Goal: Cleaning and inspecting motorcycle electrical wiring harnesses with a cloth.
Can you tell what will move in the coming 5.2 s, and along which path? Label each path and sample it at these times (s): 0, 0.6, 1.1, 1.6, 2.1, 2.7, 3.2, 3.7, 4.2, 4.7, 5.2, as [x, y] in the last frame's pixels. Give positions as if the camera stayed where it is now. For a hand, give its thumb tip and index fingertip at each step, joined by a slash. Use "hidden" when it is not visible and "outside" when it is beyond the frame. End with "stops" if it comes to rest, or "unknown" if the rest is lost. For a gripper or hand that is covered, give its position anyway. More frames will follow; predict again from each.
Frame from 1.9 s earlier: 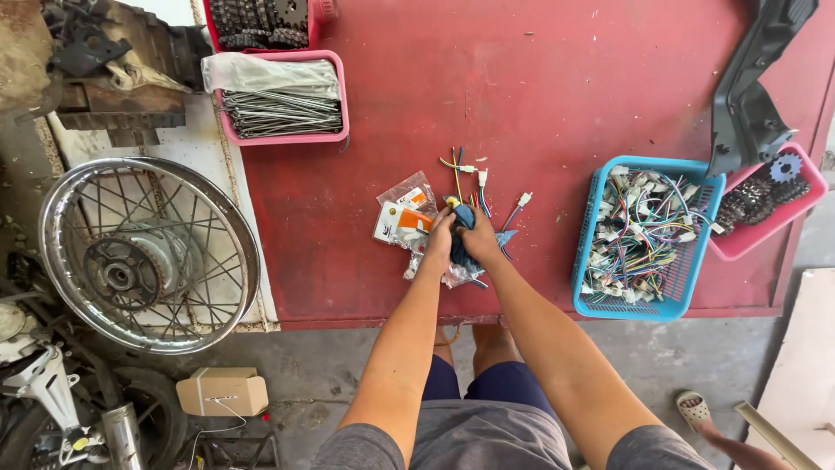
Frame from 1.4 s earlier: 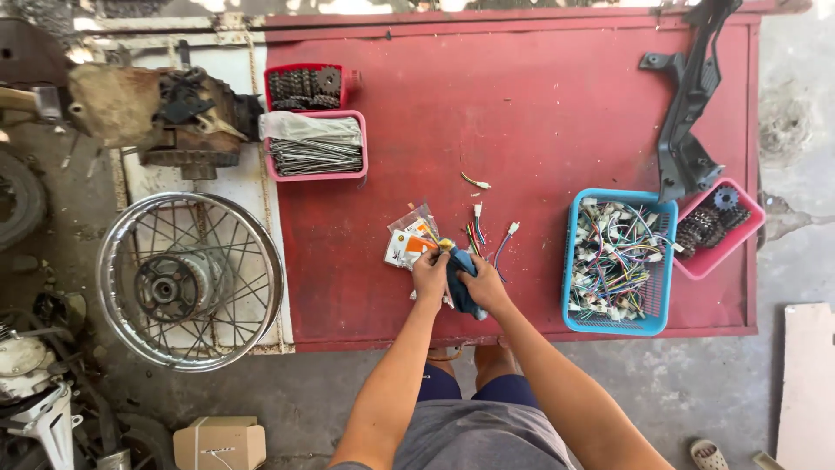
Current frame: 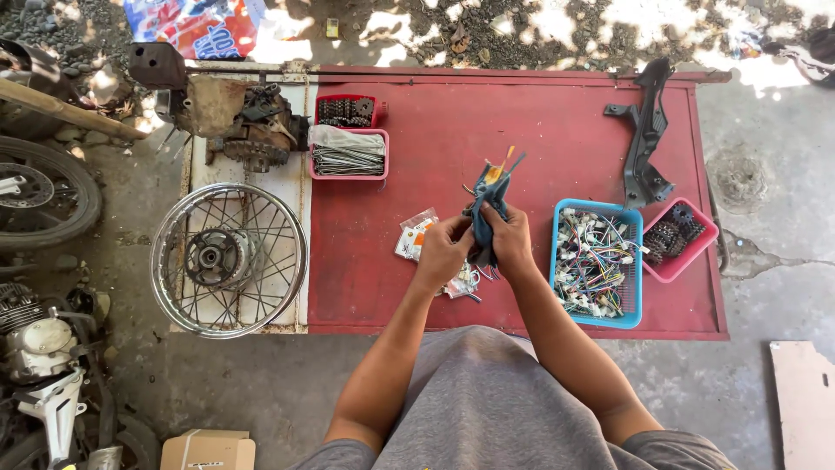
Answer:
blue cleaning cloth: [487, 213] [496, 211] [503, 207] [486, 212] [486, 212] [485, 221] [477, 221] [485, 216] [493, 217] [510, 206] [499, 220]
multicolored wire harness with white connector: [497, 176] [506, 178] [515, 176] [502, 186] [486, 179] [491, 187] [475, 189] [484, 174] [489, 174] [511, 176] [494, 185]
left hand: [476, 230]/[482, 229] [485, 224]/[488, 223] [495, 222]/[497, 222] [478, 231]/[478, 230] [466, 220]/[470, 217] [466, 235]/[473, 239] [459, 231]/[459, 227] [469, 218]/[475, 215] [481, 215]/[468, 206] [491, 218]/[477, 204] [491, 217]/[472, 201]
right hand: [477, 199]/[478, 214] [507, 190]/[504, 202] [515, 187]/[506, 197] [483, 203]/[485, 215] [480, 203]/[485, 216] [475, 224]/[481, 232] [472, 220]/[480, 233] [479, 208]/[484, 226] [482, 210]/[488, 224] [510, 193]/[511, 209] [487, 214]/[493, 226]

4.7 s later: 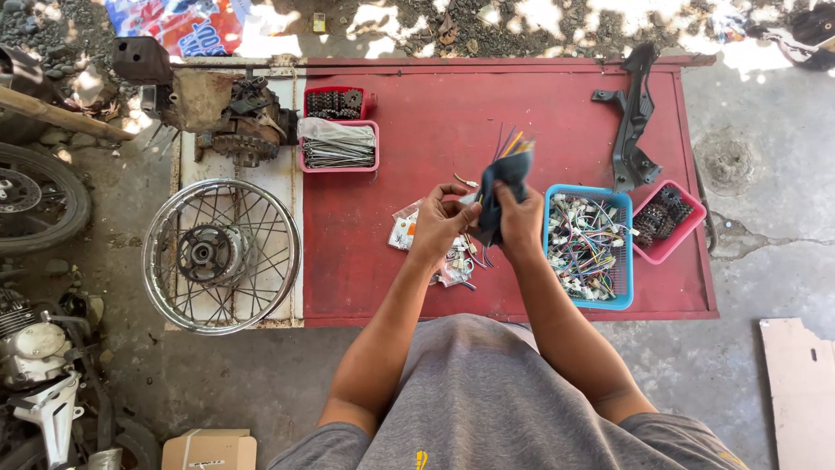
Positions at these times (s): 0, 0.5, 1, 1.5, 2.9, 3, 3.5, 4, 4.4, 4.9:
blue cleaning cloth: [498, 193] [488, 208] [490, 207] [485, 206] [475, 213] [474, 217] [499, 205] [493, 207] [498, 211] [535, 191]
multicolored wire harness with white connector: [498, 163] [482, 173] [492, 171] [489, 166] [474, 162] [477, 162] [495, 173] [503, 166] [506, 166] [507, 177]
right hand: [498, 180]/[499, 196] [476, 203]/[483, 214] [476, 207]/[483, 217] [474, 201]/[482, 212] [468, 201]/[470, 199] [470, 202]/[471, 203] [503, 179]/[502, 188] [494, 189]/[495, 190] [500, 182]/[499, 185] [546, 162]/[544, 165]

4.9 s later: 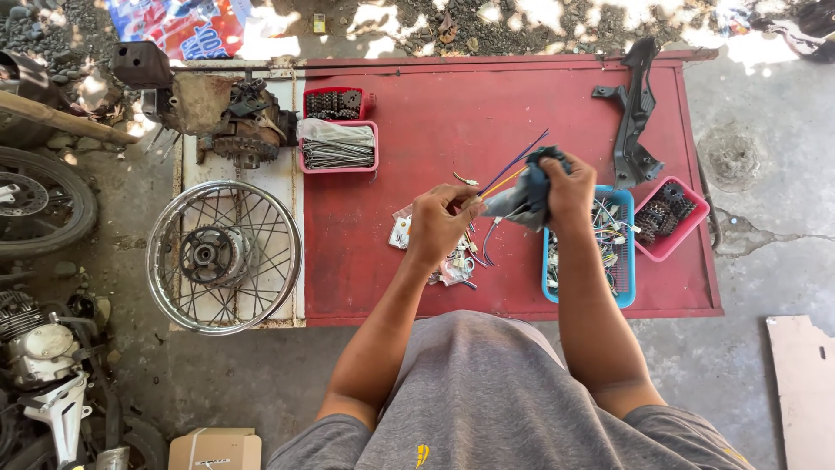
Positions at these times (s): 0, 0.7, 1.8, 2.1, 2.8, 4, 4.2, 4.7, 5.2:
blue cleaning cloth: [532, 189] [478, 205] [477, 210] [500, 195] [481, 208] [537, 174] [489, 202] [470, 213] [469, 217]
multicolored wire harness with white connector: [504, 175] [484, 156] [477, 165] [481, 170] [477, 161] [475, 156] [473, 153] [478, 159] [469, 167]
left hand: [482, 208]/[479, 194] [466, 188]/[462, 179] [461, 195]/[463, 189] [468, 199]/[469, 193] [471, 194]/[471, 187] [466, 196]/[459, 184] [474, 195]/[459, 180] [456, 200]/[459, 188] [452, 218]/[457, 212]
right hand: [543, 159]/[541, 162] [478, 181]/[480, 184] [475, 188]/[477, 190] [504, 162]/[505, 170] [479, 183]/[483, 189] [573, 137]/[567, 147] [485, 177]/[488, 181] [469, 190]/[467, 194] [465, 203]/[465, 205]

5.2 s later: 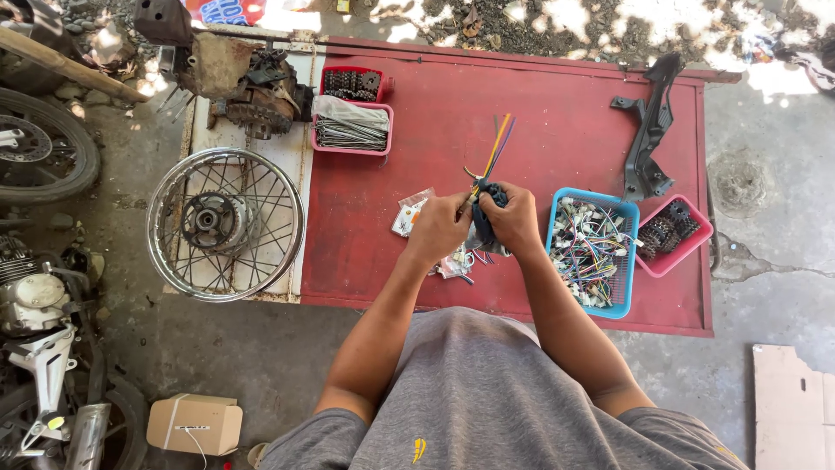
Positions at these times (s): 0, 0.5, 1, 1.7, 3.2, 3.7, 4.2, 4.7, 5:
blue cleaning cloth: [485, 213] [511, 203] [509, 199] [502, 191] [514, 195] [525, 195] [494, 202] [491, 202] [510, 201]
multicolored wire harness with white connector: [492, 162] [494, 159] [497, 161] [488, 157] [482, 152] [503, 199] [517, 167] [508, 160] [513, 183]
left hand: [470, 211]/[476, 206] [478, 200]/[479, 193] [478, 203]/[475, 194] [476, 197]/[477, 192] [471, 188]/[480, 204] [489, 209]/[488, 227] [487, 205]/[490, 208] [484, 202]/[487, 213] [489, 211]/[487, 222]
right hand: [482, 198]/[483, 201] [514, 170]/[511, 175] [517, 166]/[516, 171] [505, 162]/[504, 166] [539, 163]/[516, 170] [561, 162]/[552, 167] [501, 188]/[497, 186] [499, 188]/[492, 190] [527, 173]/[522, 178]

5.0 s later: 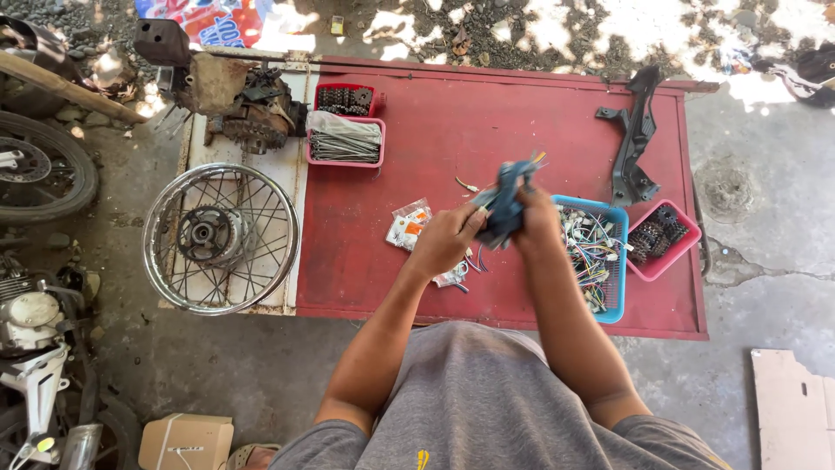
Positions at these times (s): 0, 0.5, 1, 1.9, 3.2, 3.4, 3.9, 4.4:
blue cleaning cloth: [504, 204] [481, 204] [470, 220] [464, 227] [477, 217] [474, 220] [477, 215] [479, 214]
multicolored wire harness with white connector: [506, 185] [498, 175] [451, 171] [428, 172] [433, 185] [436, 183] [440, 175] [449, 172]
left hand: [483, 213]/[481, 223] [478, 189]/[482, 208] [470, 191]/[466, 196] [441, 178]/[448, 170] [463, 192]/[464, 177] [465, 190]/[469, 181] stops
right hand: [520, 176]/[515, 181] [486, 181]/[471, 187] [456, 219]/[468, 226] [463, 205]/[460, 200] [475, 192]/[478, 205] [464, 202]/[467, 211] [477, 198]/[482, 211] [466, 202]/[477, 207]

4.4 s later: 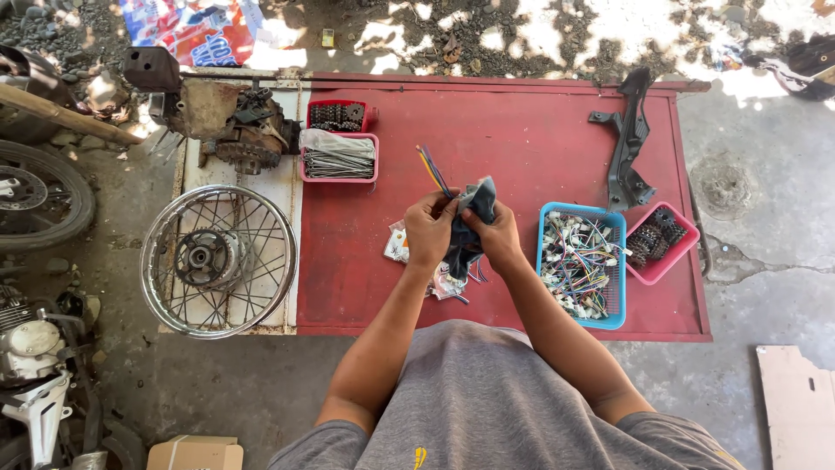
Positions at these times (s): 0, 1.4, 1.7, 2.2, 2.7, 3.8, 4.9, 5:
blue cleaning cloth: [471, 219] [503, 215] [504, 207] [461, 214] [465, 217] [480, 207] [487, 204] [487, 207]
multicolored wire harness with white connector: [438, 180] [393, 188] [384, 186] [426, 184] [432, 187] [497, 179] [503, 176] [505, 179]
left hand: [456, 201]/[459, 191] [407, 188]/[402, 177] [397, 181]/[391, 172] [448, 202]/[453, 191] [458, 202]/[459, 195] [474, 217]/[481, 214] [482, 218]/[470, 191] [483, 221]/[473, 196]
right hand: [457, 209]/[468, 213] [542, 193]/[556, 187] [560, 186]/[560, 177] [456, 204]/[457, 189] [472, 201]/[468, 214] [482, 192]/[478, 200] [487, 188]/[484, 201] [487, 193]/[485, 205]

